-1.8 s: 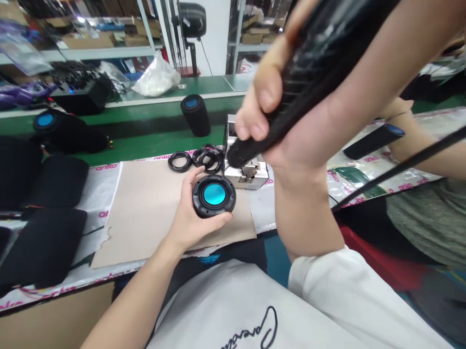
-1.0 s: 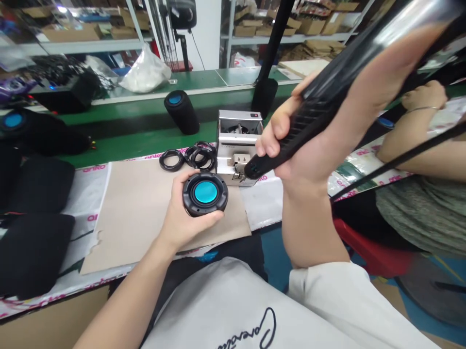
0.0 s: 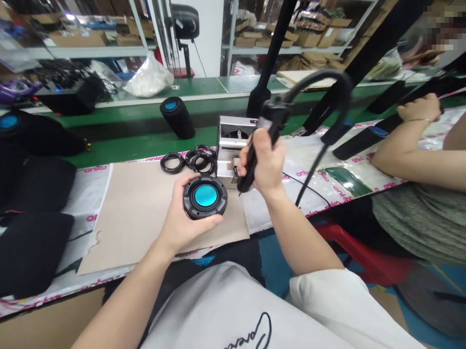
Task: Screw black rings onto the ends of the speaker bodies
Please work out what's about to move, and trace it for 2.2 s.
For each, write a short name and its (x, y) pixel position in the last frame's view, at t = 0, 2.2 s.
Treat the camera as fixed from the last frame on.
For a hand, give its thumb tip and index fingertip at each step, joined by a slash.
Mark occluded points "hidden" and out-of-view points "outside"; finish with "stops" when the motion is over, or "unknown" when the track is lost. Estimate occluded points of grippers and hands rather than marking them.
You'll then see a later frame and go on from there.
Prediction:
black electric screwdriver: (260, 145) (356, 126)
left hand: (224, 213)/(197, 175) (225, 228)/(196, 178)
right hand: (279, 117)/(257, 137) (432, 79)/(325, 121)

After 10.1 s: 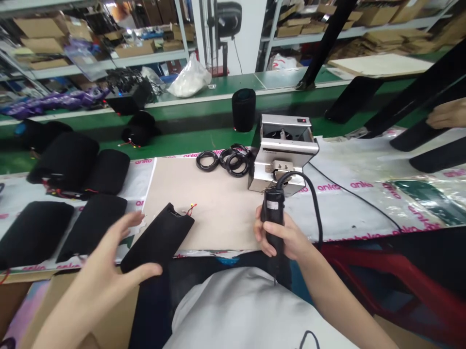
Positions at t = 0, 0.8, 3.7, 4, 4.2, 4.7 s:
black electric screwdriver: (274, 228) (261, 211) (205, 198) (225, 191) (242, 185) (205, 207)
black cylindrical speaker body: (158, 242) (170, 217) (159, 227) (161, 228) (148, 229) (152, 229)
left hand: (153, 256)/(132, 216) (188, 225)/(154, 185) (173, 239)/(130, 217) (173, 241)/(133, 217) (171, 236)/(124, 214) (172, 241)/(130, 209)
right hand: (261, 224)/(258, 217) (234, 204)/(245, 198) (218, 202)/(210, 188) unknown

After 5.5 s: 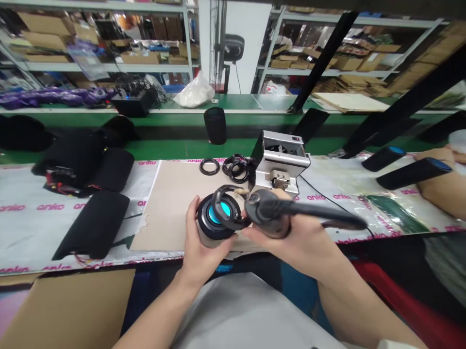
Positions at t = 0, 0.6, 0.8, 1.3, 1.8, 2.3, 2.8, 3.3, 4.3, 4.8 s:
black electric screwdriver: (268, 213) (262, 208) (283, 203) (262, 218) (260, 212) (277, 212) (337, 208) (400, 122) hidden hidden
black cylindrical speaker body: (217, 220) (229, 222) (230, 223) (230, 221) (231, 219) (231, 217) (230, 216) (252, 203) stops
black plastic ring: (231, 207) (231, 216) (240, 207) (231, 218) (230, 216) (230, 215) (223, 215) (246, 202) stops
left hand: (232, 234)/(196, 198) (248, 237)/(208, 200) (246, 238)/(205, 200) (253, 244)/(209, 199) (251, 240)/(211, 197) (251, 238)/(232, 190) (236, 227)/(225, 188) (261, 214)/(248, 176) (266, 212)/(249, 180) (267, 212)/(248, 180)
right hand: (245, 227)/(247, 211) (238, 235)/(243, 201) (239, 231)/(252, 189) (231, 244)/(243, 198) (236, 237)/(238, 199) (256, 222)/(259, 194) (301, 212)/(318, 198) (376, 120)/(350, 135) unknown

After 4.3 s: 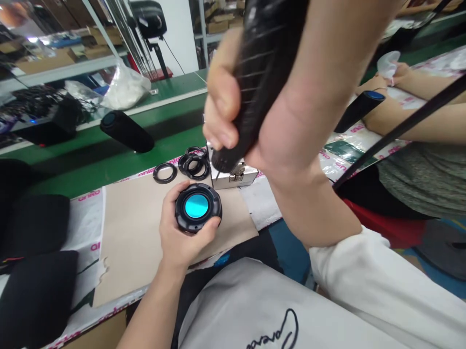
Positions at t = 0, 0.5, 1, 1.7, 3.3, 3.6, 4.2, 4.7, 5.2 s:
black electric screwdriver: hidden hidden (273, 66) (269, 76) hidden hidden (251, 105) (259, 99) (191, 79)
black cylindrical speaker body: (198, 208) (197, 207) (198, 208) (198, 209) (200, 223) (197, 211) stops
left hand: (217, 212)/(189, 183) (218, 212)/(189, 184) (217, 213)/(190, 183) (218, 215)/(190, 185) (218, 212)/(203, 201) (215, 211)/(189, 186) (216, 212)/(187, 183) (218, 213)/(187, 182) (219, 215)/(170, 173)

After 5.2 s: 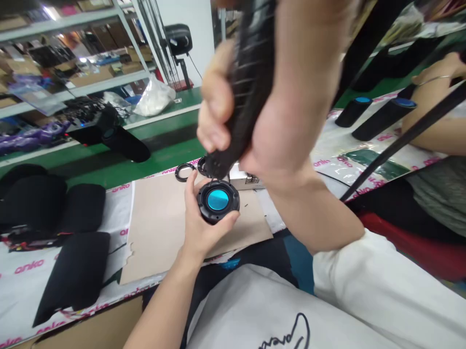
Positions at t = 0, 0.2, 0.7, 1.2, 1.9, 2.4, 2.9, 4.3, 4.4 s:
black electric screwdriver: (239, 93) (198, 80) hidden hidden (324, 175) (395, 113) (357, 134) (309, 174) (309, 175)
black cylindrical speaker body: (218, 202) (220, 200) (219, 201) (217, 204) (215, 210) (213, 213) (206, 213) (180, 139) (180, 139)
black cylindrical speaker body: (127, 143) (127, 143) (127, 143) (127, 143) (127, 143) (127, 143) (127, 143) (104, 142) hidden
black plastic ring: (218, 201) (219, 200) (217, 200) (218, 203) (215, 208) (213, 210) (201, 208) hidden hidden
left hand: (240, 210)/(198, 169) (239, 211)/(191, 168) (239, 210)/(194, 168) (240, 224)/(192, 174) (236, 227)/(215, 204) (234, 228)/(215, 209) (217, 226)/(193, 199) (92, 122)/(80, 121) unknown

